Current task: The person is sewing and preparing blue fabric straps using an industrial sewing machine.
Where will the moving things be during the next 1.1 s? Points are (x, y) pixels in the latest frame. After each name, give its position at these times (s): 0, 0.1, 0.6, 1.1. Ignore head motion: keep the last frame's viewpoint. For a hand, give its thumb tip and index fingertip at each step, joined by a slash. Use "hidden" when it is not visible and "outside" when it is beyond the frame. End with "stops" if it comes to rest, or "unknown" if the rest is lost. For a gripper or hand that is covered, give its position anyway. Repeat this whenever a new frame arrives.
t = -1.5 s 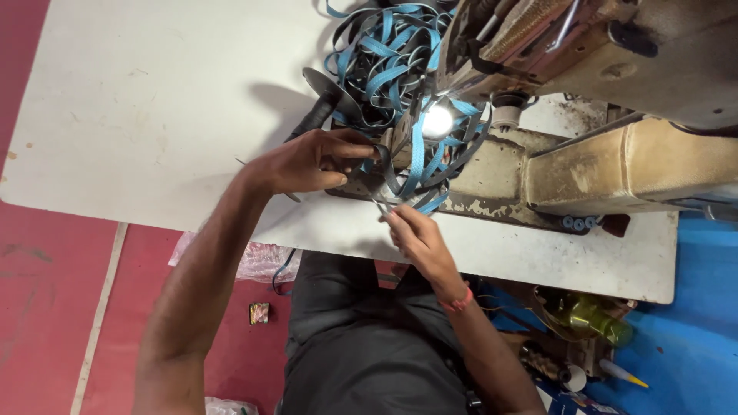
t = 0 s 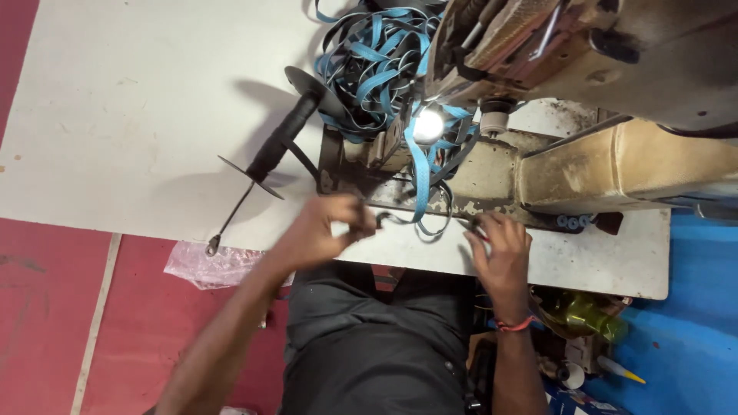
red thread snips: (477, 231) (481, 230) (505, 227) (505, 227)
blue and black fabric strap: (422, 190) (406, 197) (391, 209) (399, 164)
left hand: (359, 236)/(372, 227) (359, 263)/(376, 255) (354, 306)/(380, 300) (401, 184)/(389, 163)
right hand: (461, 233)/(472, 218) (465, 227)/(470, 212) (409, 150)/(391, 149) (405, 166)/(392, 157)

